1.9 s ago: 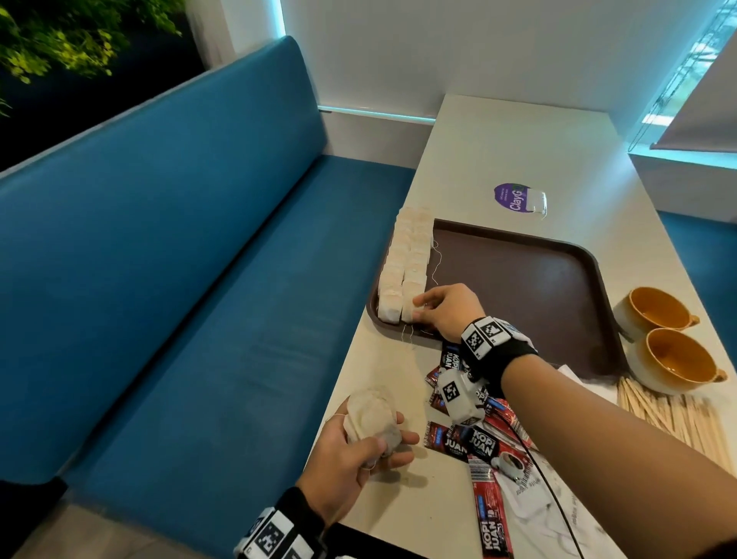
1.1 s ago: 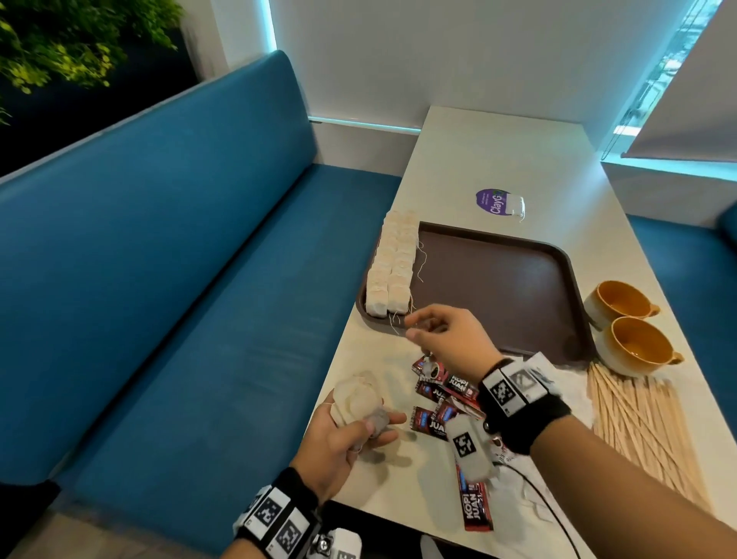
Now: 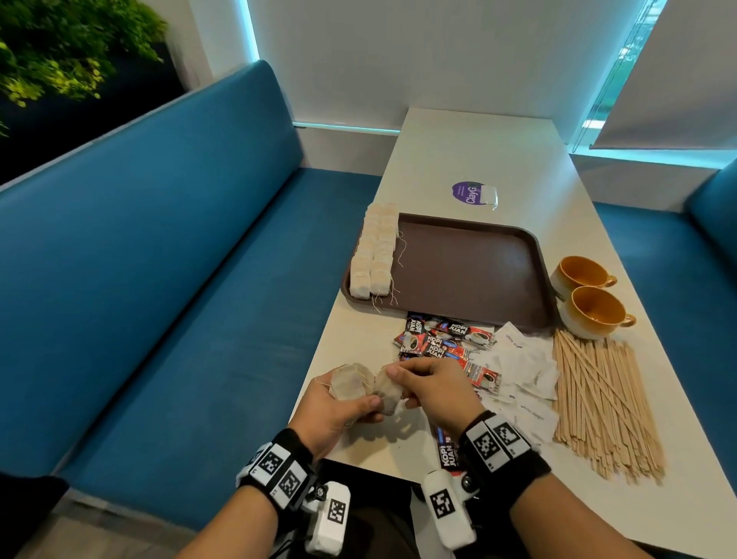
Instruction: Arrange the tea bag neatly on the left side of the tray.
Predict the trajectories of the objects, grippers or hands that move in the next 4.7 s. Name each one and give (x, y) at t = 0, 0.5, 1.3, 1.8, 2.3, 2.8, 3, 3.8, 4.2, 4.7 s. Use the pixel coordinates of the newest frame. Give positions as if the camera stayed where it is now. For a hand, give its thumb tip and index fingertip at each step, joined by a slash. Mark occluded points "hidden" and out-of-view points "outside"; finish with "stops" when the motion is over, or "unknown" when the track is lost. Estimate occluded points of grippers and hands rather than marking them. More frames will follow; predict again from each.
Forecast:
bunch of white tea bags: (351, 383) (344, 377) (345, 370) (347, 371) (348, 368) (355, 380) (355, 381) (352, 376) stops
white tea bag: (388, 386) (377, 373) (415, 260) (377, 291) (380, 290) (380, 290) (380, 290) (380, 290) hidden hidden
white tea bag: hidden hidden hidden hidden hidden (362, 358) (374, 364) (379, 371) (381, 286) (379, 291)
left hand: (384, 403)/(376, 383) (374, 387)/(369, 372) (359, 383)/(361, 369) (358, 382)/(361, 371) (357, 384)/(361, 366) (368, 388)/(374, 371) (377, 389)/(374, 377) (369, 377)/(364, 364) (362, 393)/(359, 363) (367, 383)/(360, 365)
right hand: (390, 368)/(386, 370) (380, 397)/(379, 379) (413, 265)/(418, 257) (377, 295)/(379, 290) (379, 294)/(378, 294) (371, 368)/(378, 357) (379, 368)/(383, 366) (386, 380)/(383, 368) (392, 291)/(390, 282) (378, 291)/(379, 289)

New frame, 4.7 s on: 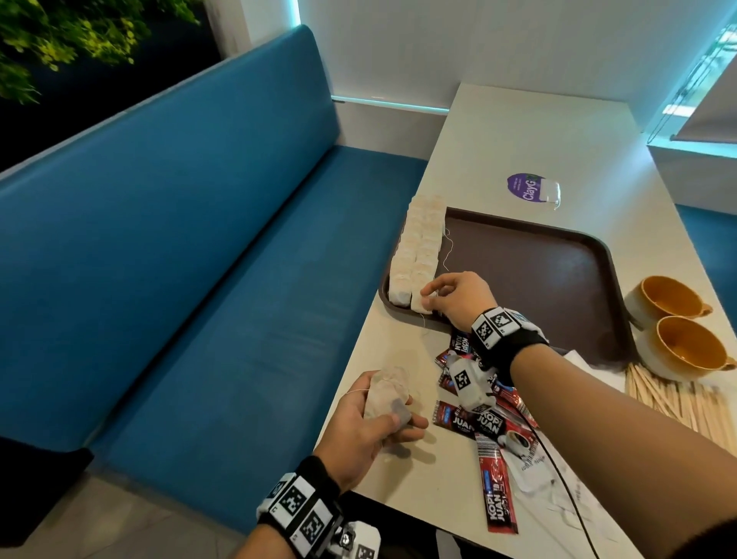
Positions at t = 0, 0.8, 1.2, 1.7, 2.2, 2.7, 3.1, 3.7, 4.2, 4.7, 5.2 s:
white tea bag: hidden hidden hidden (428, 419) (421, 436) (439, 386) (444, 351) (431, 390) (423, 299) stops
left hand: (408, 414)/(398, 387) (402, 418)/(396, 384) (404, 412)/(402, 391) (411, 408)/(407, 392) (411, 412)/(406, 392) (406, 401)/(400, 390) (390, 405)/(391, 380) (408, 419)/(402, 383) (399, 423)/(401, 391) stops
right hand: (421, 300)/(423, 297) (443, 295)/(441, 293) (425, 403)/(433, 392) (436, 412)/(446, 401) (419, 436)/(420, 420) (446, 395)/(445, 377) (451, 362)/(448, 344) (439, 386)/(430, 377) (425, 302)/(424, 290) (419, 300)/(423, 295) (413, 303)/(421, 300)

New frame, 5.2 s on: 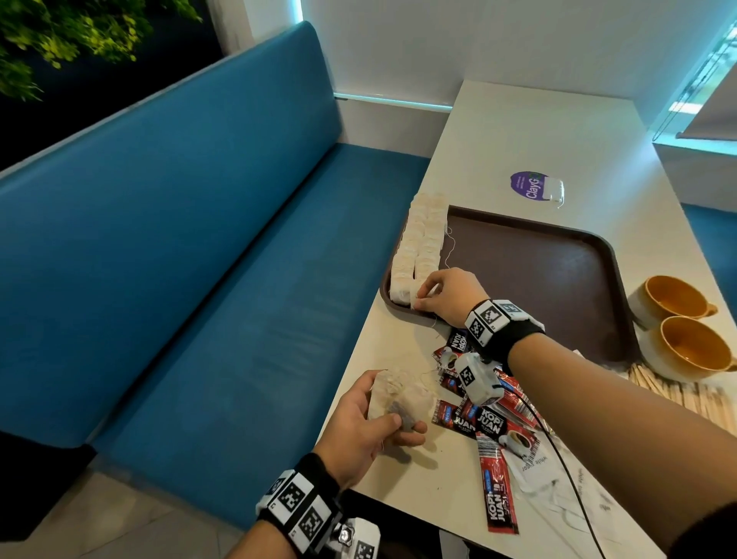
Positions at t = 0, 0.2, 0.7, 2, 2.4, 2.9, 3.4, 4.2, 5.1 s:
bunch of white tea bags: (401, 398) (400, 397) (402, 396) (380, 396) (387, 399) (400, 404) (395, 394) (393, 391) (384, 392)
white tea bag: hidden hidden hidden (419, 362) (404, 289) stops
left hand: (399, 418)/(400, 382) (401, 418)/(401, 383) (399, 418)/(399, 382) (395, 404)/(395, 393) (392, 406)/(401, 397) (398, 404)/(401, 395) (397, 402)/(397, 385) (396, 398)/(389, 380) (386, 396)/(392, 391)
right hand: (414, 302)/(423, 298) (436, 284)/(437, 281) (432, 289)/(433, 292) (431, 377)/(432, 368) (418, 289)/(414, 284) (395, 295)/(399, 293) (397, 291)/(393, 283) (417, 312)/(418, 310) (445, 353)/(443, 356)

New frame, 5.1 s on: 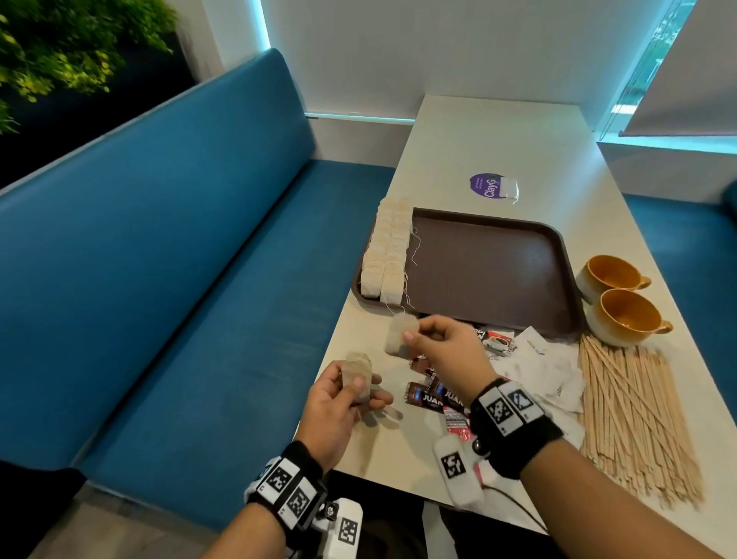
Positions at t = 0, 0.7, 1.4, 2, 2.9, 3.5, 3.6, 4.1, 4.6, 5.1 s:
bunch of white tea bags: (357, 377) (360, 374) (361, 372) (370, 382) (369, 345) (372, 287) (370, 285) (372, 283) (371, 285) hidden
white tea bag: (401, 335) (371, 285) (369, 286) (370, 287) (370, 287) hidden hidden hidden hidden hidden
white tea bag: hidden hidden hidden (373, 366) (415, 322) (391, 289) stops
left hand: (359, 381)/(365, 376) (361, 392)/(366, 372) (361, 389)/(366, 370) (379, 393)/(376, 373) (367, 358)/(373, 356) (375, 293)/(363, 281) (373, 291)/(361, 277) (363, 293)/(376, 297) (360, 289)/(371, 286) (375, 286)/(364, 256)
right hand: (408, 335)/(408, 338) (376, 280)/(381, 283) (368, 293)/(371, 292) (379, 368)/(392, 361) (426, 329)/(414, 323) (396, 292)/(389, 291) (396, 292)/(391, 291) (386, 297)/(391, 294) (396, 286)/(397, 286) (380, 288)/(413, 269)

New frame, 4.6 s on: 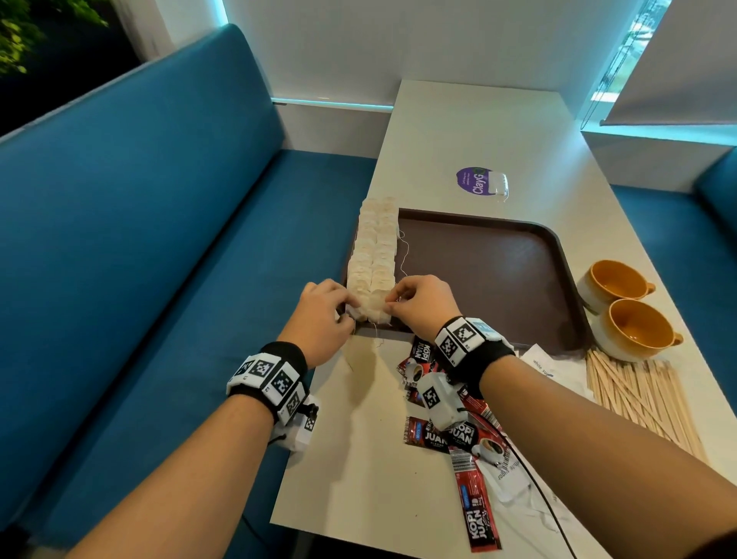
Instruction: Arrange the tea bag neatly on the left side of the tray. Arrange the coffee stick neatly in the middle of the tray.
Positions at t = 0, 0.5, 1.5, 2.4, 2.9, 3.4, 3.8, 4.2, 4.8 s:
bunch of red and black coffee sticks: (431, 435) (431, 435) (431, 435) (431, 435) (431, 435) (453, 431) (458, 434) (444, 433) (411, 405)
bunch of red and black coffee sticks: (476, 503) (476, 503) (476, 503) (476, 503) (476, 503) (462, 486) (459, 473) (463, 477) (537, 391)
left hand: (346, 311)/(359, 307) (363, 306)/(348, 270) (364, 318)/(358, 295) (364, 319)/(358, 286) (356, 327)/(324, 273) (446, 447)/(449, 441) (460, 447)/(471, 423) (453, 463)/(450, 432) (394, 436)/(436, 409)
right hand: (386, 304)/(388, 305) (369, 307)/(404, 281) (399, 261)/(403, 259) (395, 236)/(400, 234) (463, 289)/(448, 274) (467, 521)/(519, 522) (481, 519)/(506, 500) (504, 522)/(499, 487) (551, 423)/(550, 423)

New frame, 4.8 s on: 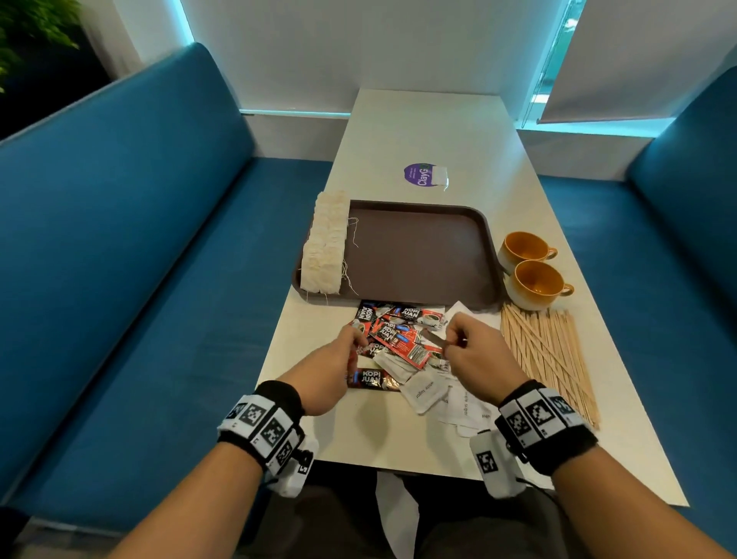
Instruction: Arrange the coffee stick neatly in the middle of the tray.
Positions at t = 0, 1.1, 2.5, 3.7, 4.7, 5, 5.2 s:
bunch of red and black coffee sticks: (354, 355) (345, 320) (335, 298) (338, 306) (342, 332) (338, 320) (348, 307)
bunch of red and black coffee sticks: (458, 338) (446, 307) (428, 308) (436, 288) (395, 318) (395, 311) (411, 291)
left hand: (334, 373)/(368, 350) (341, 332)/(349, 325) (326, 320)/(335, 300) (337, 324)/(340, 311) (339, 355)/(335, 342) (336, 336)/(335, 333) (348, 326)/(349, 318)
right hand: (454, 351)/(451, 348) (442, 328)/(440, 313) (425, 315)/(411, 296) (426, 299)/(430, 285) (394, 333)/(385, 315) (395, 322)/(390, 314) (404, 302)/(412, 299)

